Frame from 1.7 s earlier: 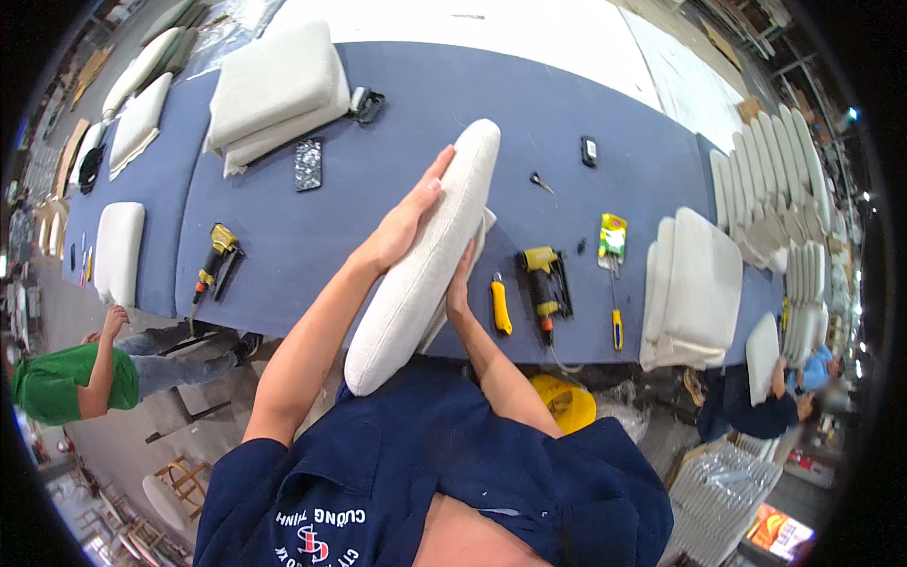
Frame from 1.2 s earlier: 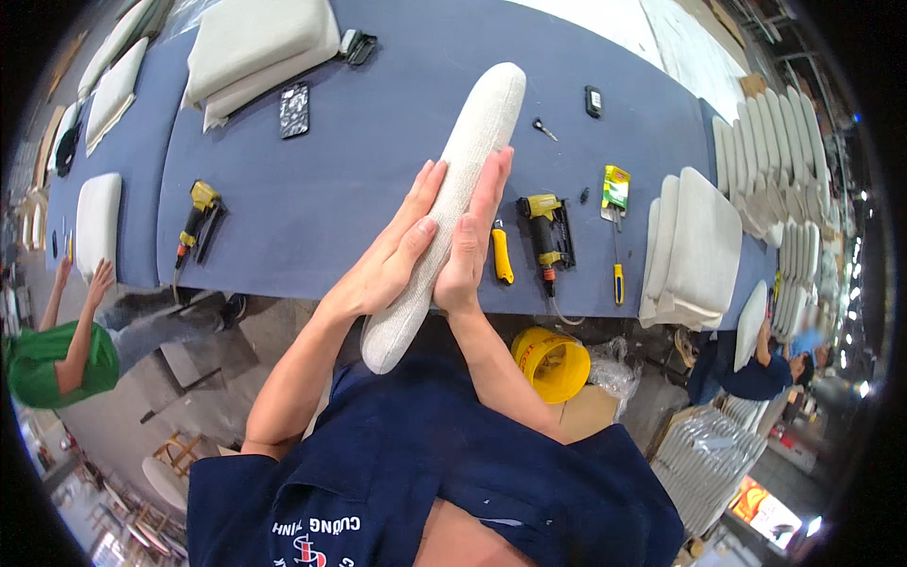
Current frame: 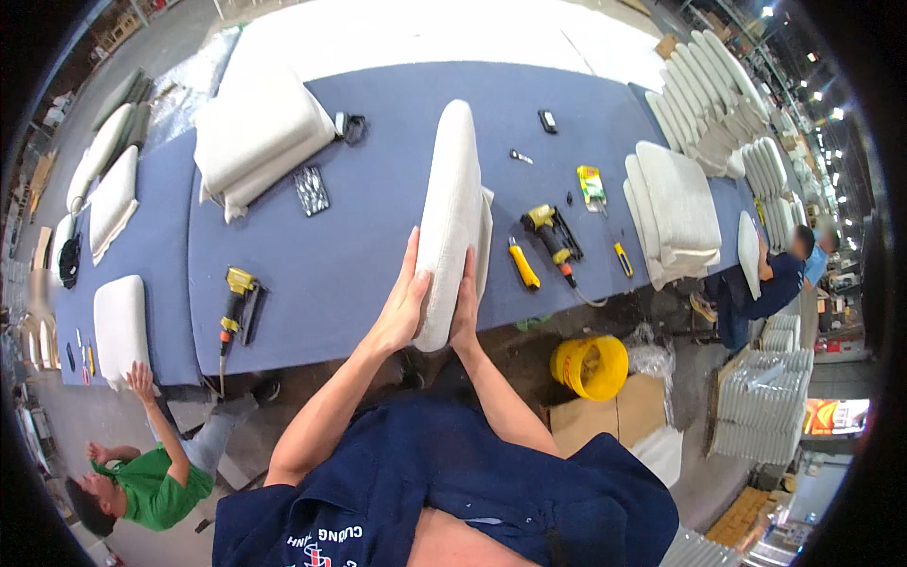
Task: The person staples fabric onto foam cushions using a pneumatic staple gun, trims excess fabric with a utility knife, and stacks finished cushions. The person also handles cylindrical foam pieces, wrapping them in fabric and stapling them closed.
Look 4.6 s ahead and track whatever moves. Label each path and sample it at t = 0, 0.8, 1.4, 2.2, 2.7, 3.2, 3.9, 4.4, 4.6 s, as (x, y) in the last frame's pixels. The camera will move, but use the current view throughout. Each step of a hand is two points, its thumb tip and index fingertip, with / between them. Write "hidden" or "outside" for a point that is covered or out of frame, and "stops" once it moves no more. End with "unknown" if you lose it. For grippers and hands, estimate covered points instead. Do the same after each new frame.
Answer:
light grey fabric-covered seat cushion: (452, 224) (410, 234) (406, 268) (434, 264) (426, 254) (424, 265) stops
yellow and black pneumatic staple gun: (551, 238) (551, 232) (569, 217) (569, 217) (570, 216) (527, 209) (530, 221) (517, 230) (499, 245)
yellow utility knife: (523, 265) (536, 248) (563, 247) stops
left hand: (429, 271)/(412, 231) (335, 243)/(304, 240) (336, 314)/(314, 322) (388, 174)/(383, 180) (476, 216)/(466, 193) (516, 250)/(510, 225) (439, 209)/(432, 193) (476, 263)/(458, 238) (510, 289)/(493, 261)
right hand: (469, 278)/(469, 248) (533, 260)/(545, 234) (464, 226)/(468, 238) (503, 247)/(502, 253) (570, 236)/(579, 209) (522, 216)/(520, 219) (529, 228)/(525, 227) (515, 236)/(513, 236) (497, 252)/(498, 252)

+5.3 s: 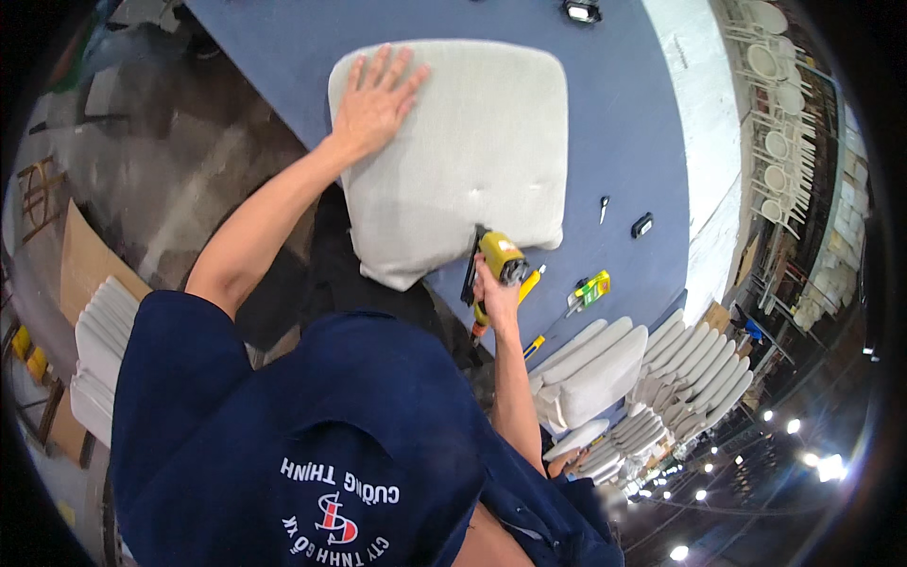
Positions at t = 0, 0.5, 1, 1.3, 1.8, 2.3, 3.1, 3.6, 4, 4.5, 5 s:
light grey fabric-covered seat cushion: (451, 156) (450, 153) (444, 132) (470, 149) (596, 197) (562, 181) (546, 177) (532, 160) (445, 167) (461, 175) (460, 171)
yellow and black pneumatic staple gun: (493, 269) (442, 250) (548, 293) (539, 319) stops
left hand: (410, 98)/(425, 67) (373, 287)/(402, 256) (360, 44)/(351, 30) (390, 76)/(391, 45) (560, 315)/(597, 271) (677, 75)/(688, 68) (680, 73)/(646, 75) (529, 6)/(511, 15) (354, 145)/(357, 140) (315, 172)/(289, 166) (277, 267)/(256, 281)
right hand: (477, 264)/(477, 258) (424, 247)/(428, 258) (540, 280)/(555, 284) (503, 219)/(487, 210) (654, 246)/(638, 189) (577, 303)/(580, 247) (470, 305)/(511, 283) (551, 289)/(537, 259) (481, 276)/(472, 267) (464, 311)/(462, 301) (381, 347)/(373, 362)

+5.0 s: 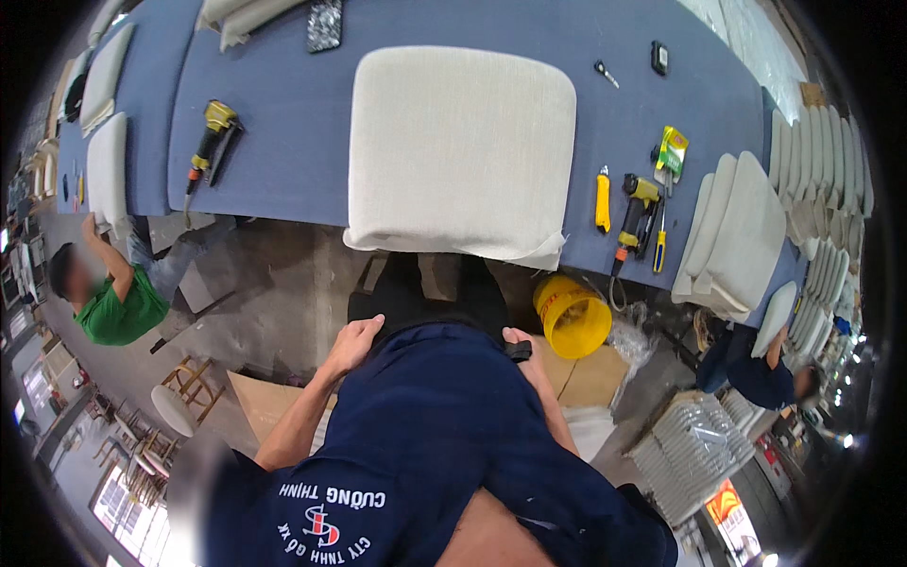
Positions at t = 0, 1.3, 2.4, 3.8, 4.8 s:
yellow and black pneumatic staple gun: (636, 211) (636, 211) (636, 211) (636, 211) (458, 296)
left hand: (377, 317)/(373, 336) (359, 257)/(362, 233) (332, 238)/(339, 244) (448, 230)/(474, 207) (446, 223)/(477, 210)
right hand: (505, 330)/(509, 347) (516, 269)/(518, 252) (485, 259)/(465, 266) (435, 237)/(423, 247) (441, 290)/(455, 280)

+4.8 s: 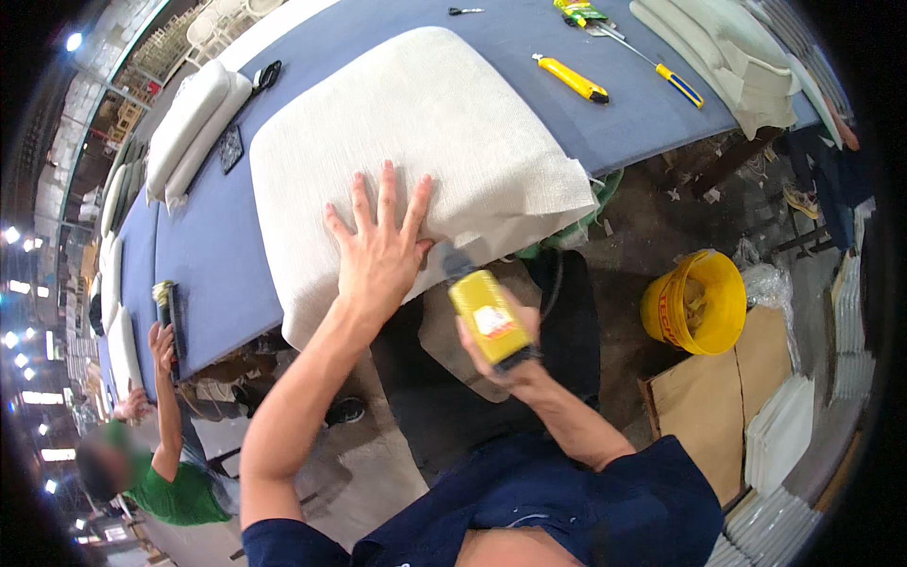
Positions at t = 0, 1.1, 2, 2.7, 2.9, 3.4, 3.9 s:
light grey fabric-covered seat cushion: (408, 173) (407, 162) (502, 124) (439, 152) (425, 150) (418, 159) (421, 161)
yellow and black pneumatic staple gun: (489, 315) (623, 77) (628, 90) stops
left hand: (420, 241)/(425, 178) (432, 237)/(430, 176) (498, 167)/(506, 144) (563, 171)/(542, 171) (566, 172)/(538, 175) (573, 194)/(562, 189) (575, 201)/(570, 196)
right hand: (457, 325)/(468, 294) (611, 88)/(625, 76) (551, 218)/(559, 200) (522, 295)/(513, 273) (509, 279)/(507, 248) (546, 218)/(533, 244) (475, 245)/(469, 264)

